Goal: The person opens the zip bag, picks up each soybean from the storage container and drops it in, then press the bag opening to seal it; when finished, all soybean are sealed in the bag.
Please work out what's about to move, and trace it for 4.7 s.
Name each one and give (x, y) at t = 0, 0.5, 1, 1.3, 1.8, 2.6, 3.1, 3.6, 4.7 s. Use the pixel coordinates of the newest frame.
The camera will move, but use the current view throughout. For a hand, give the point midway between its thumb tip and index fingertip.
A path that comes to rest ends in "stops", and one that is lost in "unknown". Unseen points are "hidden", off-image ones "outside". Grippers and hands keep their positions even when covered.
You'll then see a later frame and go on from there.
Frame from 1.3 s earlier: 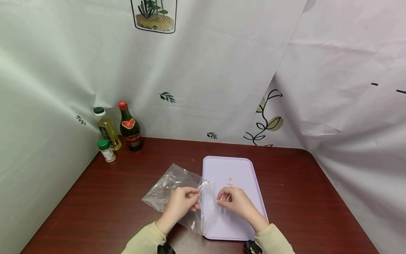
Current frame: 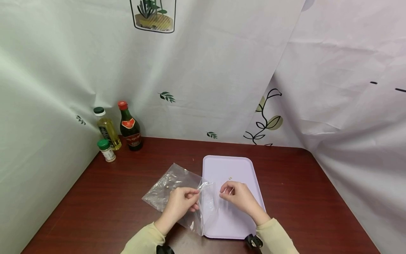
small yellow soybean: hidden hidden hidden hidden (233, 201) (233, 199) (233, 196) (228, 195) (215, 202)
right hand: (219, 197) (227, 194) (230, 195) (233, 202) (233, 204) (234, 203) (233, 200) (227, 198) (213, 206)

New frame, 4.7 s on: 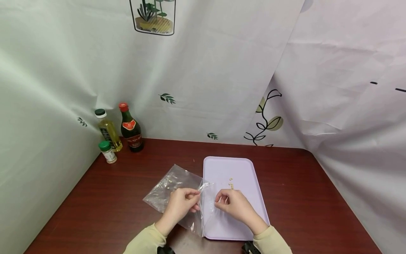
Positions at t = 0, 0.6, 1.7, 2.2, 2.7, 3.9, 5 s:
small yellow soybean: hidden hidden hidden (231, 198) (230, 197) (228, 195) (222, 200)
right hand: (213, 207) (219, 203) (230, 196) (232, 197) (229, 200) (228, 199) (220, 205)

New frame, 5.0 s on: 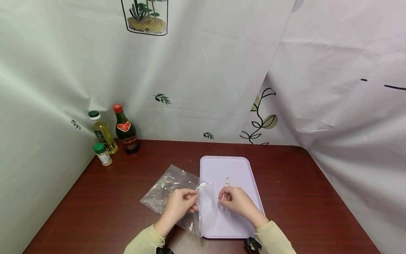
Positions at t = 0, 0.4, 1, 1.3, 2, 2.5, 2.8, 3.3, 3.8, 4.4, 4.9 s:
right hand: (217, 204) (212, 207) (210, 206) (213, 201) (221, 194) (228, 194) (231, 195) (230, 199) (232, 199) (231, 197) (226, 199)

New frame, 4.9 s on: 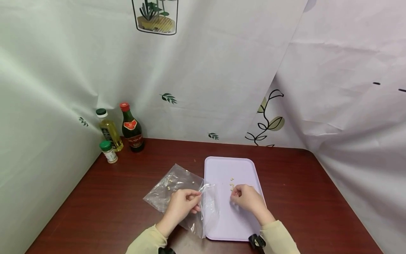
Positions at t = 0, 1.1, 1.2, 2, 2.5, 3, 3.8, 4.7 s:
small yellow soybean: (231, 196) (218, 204) (218, 204) hidden hidden hidden hidden hidden
right hand: (231, 201) (217, 209) (217, 209) (222, 204) (227, 199) (231, 196) (236, 194) (234, 198)

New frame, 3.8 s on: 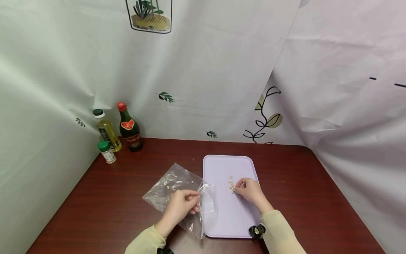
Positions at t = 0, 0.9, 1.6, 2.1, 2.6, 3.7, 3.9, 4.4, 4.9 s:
small yellow soybean: (233, 193) (232, 192) (232, 192) (234, 191) (231, 193) (215, 202) (215, 202) hidden hidden
right hand: (235, 192) (232, 195) (233, 196) (234, 194) (231, 197) (212, 207) (213, 206) (218, 201) (222, 199)

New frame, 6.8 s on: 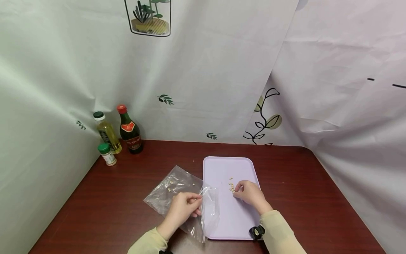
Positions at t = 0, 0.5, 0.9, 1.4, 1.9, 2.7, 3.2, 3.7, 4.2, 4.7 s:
small yellow soybean: (234, 192) (233, 192) (233, 192) (234, 193) (231, 193) (224, 201) (218, 203) hidden hidden hidden
right hand: (234, 196) (233, 196) (234, 196) (235, 196) (232, 198) (224, 205) (217, 208) (218, 203) (223, 196) (229, 192)

